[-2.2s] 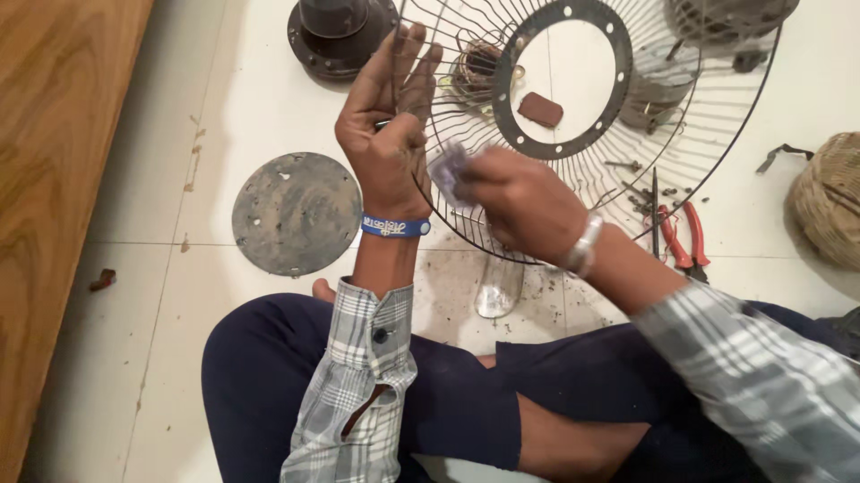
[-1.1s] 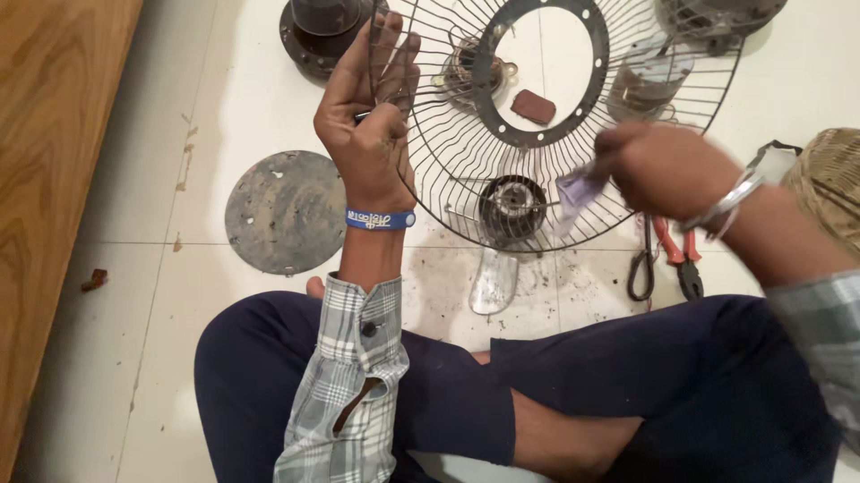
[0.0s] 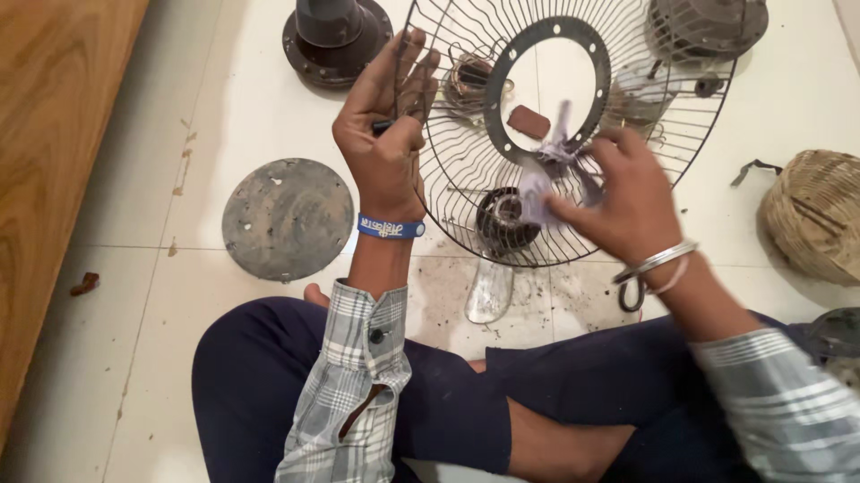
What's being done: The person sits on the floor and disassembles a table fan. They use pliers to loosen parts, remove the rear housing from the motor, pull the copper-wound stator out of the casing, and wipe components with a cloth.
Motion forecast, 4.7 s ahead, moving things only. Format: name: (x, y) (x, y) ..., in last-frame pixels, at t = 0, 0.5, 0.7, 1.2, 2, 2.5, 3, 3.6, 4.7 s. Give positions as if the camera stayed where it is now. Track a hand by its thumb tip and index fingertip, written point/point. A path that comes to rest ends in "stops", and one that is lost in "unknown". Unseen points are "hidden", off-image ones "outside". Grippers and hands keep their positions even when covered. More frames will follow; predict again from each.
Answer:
black wire fan guard: (556, 91) (547, 94) (549, 97) (550, 97) (542, 99) (547, 92) (547, 111) (580, 128) (545, 111)
light purple cloth: (548, 174) (537, 166) (544, 171) (543, 172) (562, 206) (553, 204) (546, 219) (512, 9) (609, 121)
left hand: (415, 125)/(399, 41) (415, 130)/(397, 40) (416, 128)/(397, 41) (411, 130)/(391, 38) (416, 130)/(397, 44) (415, 129)/(397, 40) (418, 133)/(402, 48) (442, 133)/(442, 55) (410, 123)/(396, 44)
right hand: (556, 198)/(582, 157) (540, 208)/(540, 191) (555, 219)/(549, 202) (540, 228)/(555, 226) (556, 248)/(558, 221) (557, 229)/(559, 202) (551, 232)/(541, 211) (533, 18)/outside (610, 115)/(617, 112)

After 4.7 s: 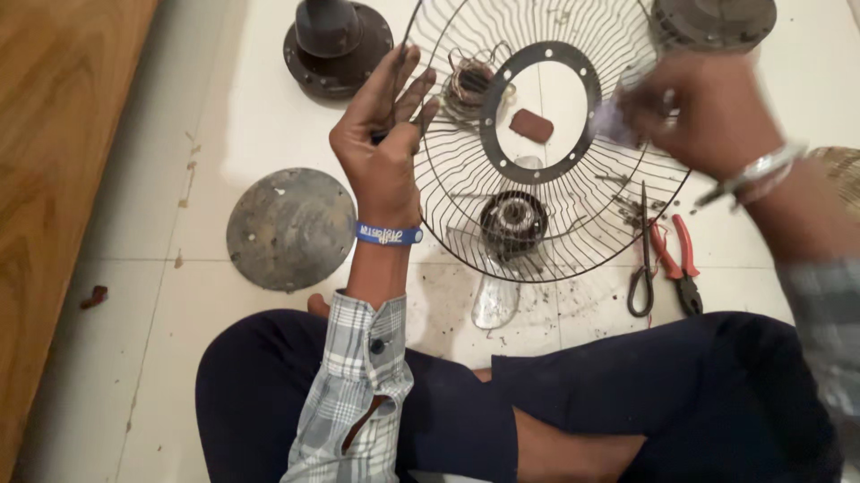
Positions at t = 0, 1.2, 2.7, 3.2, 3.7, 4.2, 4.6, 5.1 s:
black wire fan guard: (548, 113) (552, 111) (543, 107) (559, 107) (548, 105) (563, 95) (608, 72) (561, 48)
light purple cloth: (614, 121) (603, 115) (565, 215) (689, 38) (626, 200) (714, 230) (798, 209) (803, 95)
left hand: (412, 130)/(396, 51) (415, 130)/(402, 49) (407, 126)/(392, 52) (414, 127)/(402, 49) (405, 124)/(389, 48) (400, 133)/(372, 49) (432, 86)/(376, 20) (591, 150)/(571, 148)
right hand: (615, 116)/(622, 112) (610, 122)/(600, 113) (577, 230)/(570, 224) (716, 70)/(695, 58) (648, 223)/(633, 211) (744, 183)/(690, 183) (775, 138)/(733, 131) (797, 6)/(754, 15)

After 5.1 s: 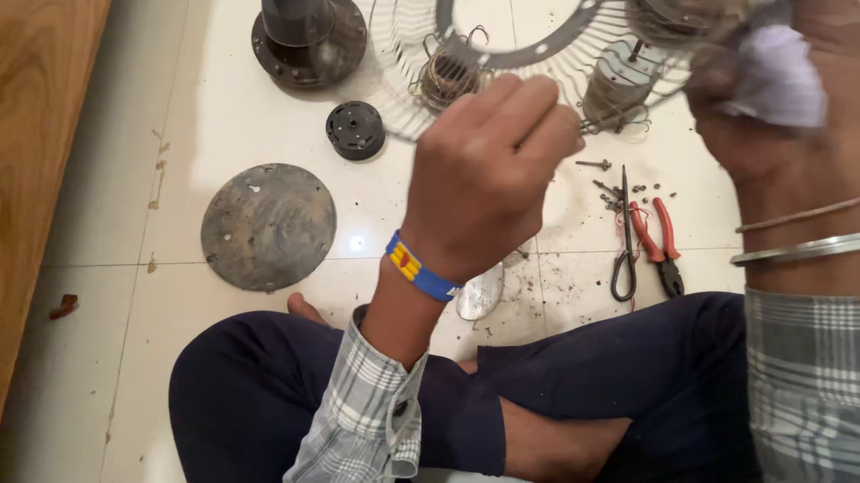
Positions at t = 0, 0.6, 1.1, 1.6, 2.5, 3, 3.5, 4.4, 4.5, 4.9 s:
black wire fan guard: (537, 34) (476, 82) (516, 68) (593, 90) (577, 95) (554, 88) (545, 70) (554, 96) (546, 92) (576, 108)
light purple cloth: (777, 78) (612, 131) (614, 186) (676, 160) (613, 141) (542, 215) (494, 194) outside outside (706, 27)
left hand: (570, 139)/(550, 137) (333, 35)/(369, 78) (337, 52)/(378, 72) (457, 92)/(487, 109) (440, 95)/(466, 111) (439, 93)/(463, 111) (427, 91)/(452, 105) (417, 88)/(442, 110) (412, 88)/(436, 111) (431, 96)/(454, 121)
right hand: outside (599, 131)/(599, 98) (631, 170)/(605, 154) (672, 150)/(706, 128) (617, 138)/(595, 114) (562, 231)/(537, 206) (527, 214)/(503, 196) outside outside (719, 42)/(716, 36)

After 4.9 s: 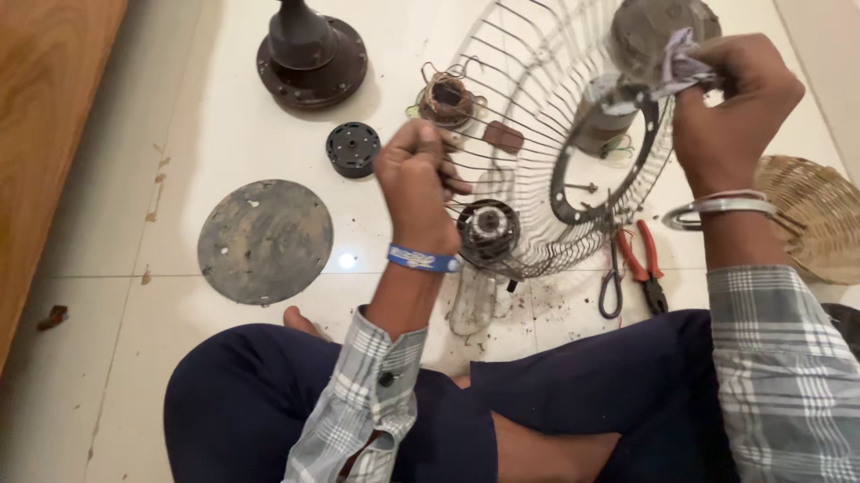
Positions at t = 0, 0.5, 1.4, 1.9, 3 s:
black wire fan guard: (564, 134) (528, 115) (536, 115) (482, 80) (433, 81)
light purple cloth: (683, 64) (592, 217) (583, 232) (606, 268) (595, 279)
left hand: (427, 120)/(449, 144) (392, 115)/(415, 135) (400, 120)/(422, 138) (334, 110)/(361, 127) (291, 114)/(317, 127)
right hand: (694, 78)/(692, 73) (604, 216)/(589, 198) (582, 250)/(581, 232) (595, 254)/(591, 253) (641, 238)/(636, 233)

